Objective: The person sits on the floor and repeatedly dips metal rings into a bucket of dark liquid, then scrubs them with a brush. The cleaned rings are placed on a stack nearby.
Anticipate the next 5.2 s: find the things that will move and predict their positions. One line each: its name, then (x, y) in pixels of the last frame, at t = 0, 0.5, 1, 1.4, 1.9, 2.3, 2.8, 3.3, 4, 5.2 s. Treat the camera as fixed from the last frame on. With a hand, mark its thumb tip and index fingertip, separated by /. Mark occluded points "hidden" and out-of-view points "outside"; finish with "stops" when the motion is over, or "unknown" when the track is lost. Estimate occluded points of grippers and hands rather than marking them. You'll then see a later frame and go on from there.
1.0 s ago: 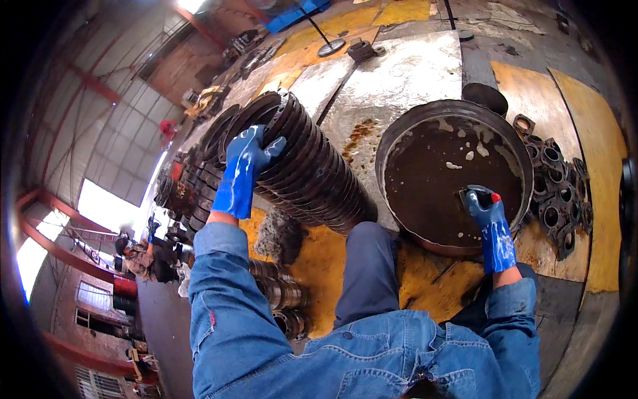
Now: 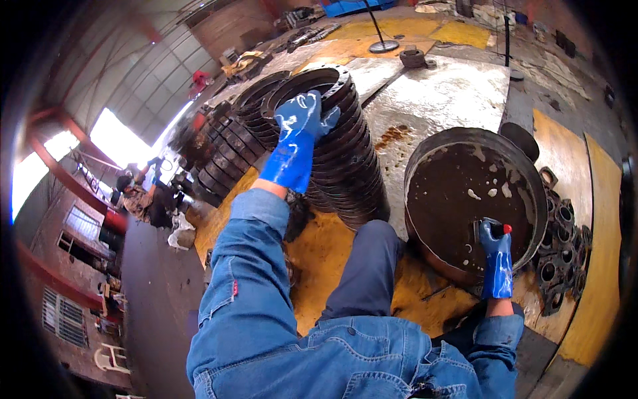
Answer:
brush with red-tipped handle: (490, 230) (493, 225) (512, 218) (482, 222) (448, 226) (372, 195) hidden hidden hidden (412, 254)
left hand: (338, 112)/(313, 105) (355, 95)/(339, 83) (461, 218)/(459, 220) (455, 211)/(458, 230) (437, 194)/(446, 207) (378, 183)/(383, 189) (396, 236)/(399, 237) (430, 167)/(428, 163) (435, 229)/(431, 227) (458, 222)/(454, 215)
right hand: (484, 224)/(485, 221) (489, 220)/(488, 218) (505, 208)/(502, 206) (471, 218)/(475, 210) (438, 244)/(446, 223) (481, 237)/(487, 229) (483, 259)/(486, 256) (477, 251)/(486, 241) (486, 226)/(496, 222) (546, 224)/(543, 221)

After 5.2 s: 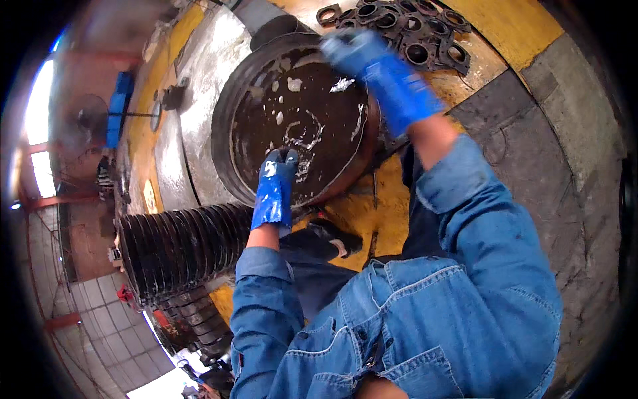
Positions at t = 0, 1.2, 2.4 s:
left hand: (298, 150)/(293, 150) (336, 198)/(328, 189) (330, 201)/(323, 188)
right hand: (329, 50)/(329, 51) (451, 122)/(451, 125) (424, 85)/(416, 72)

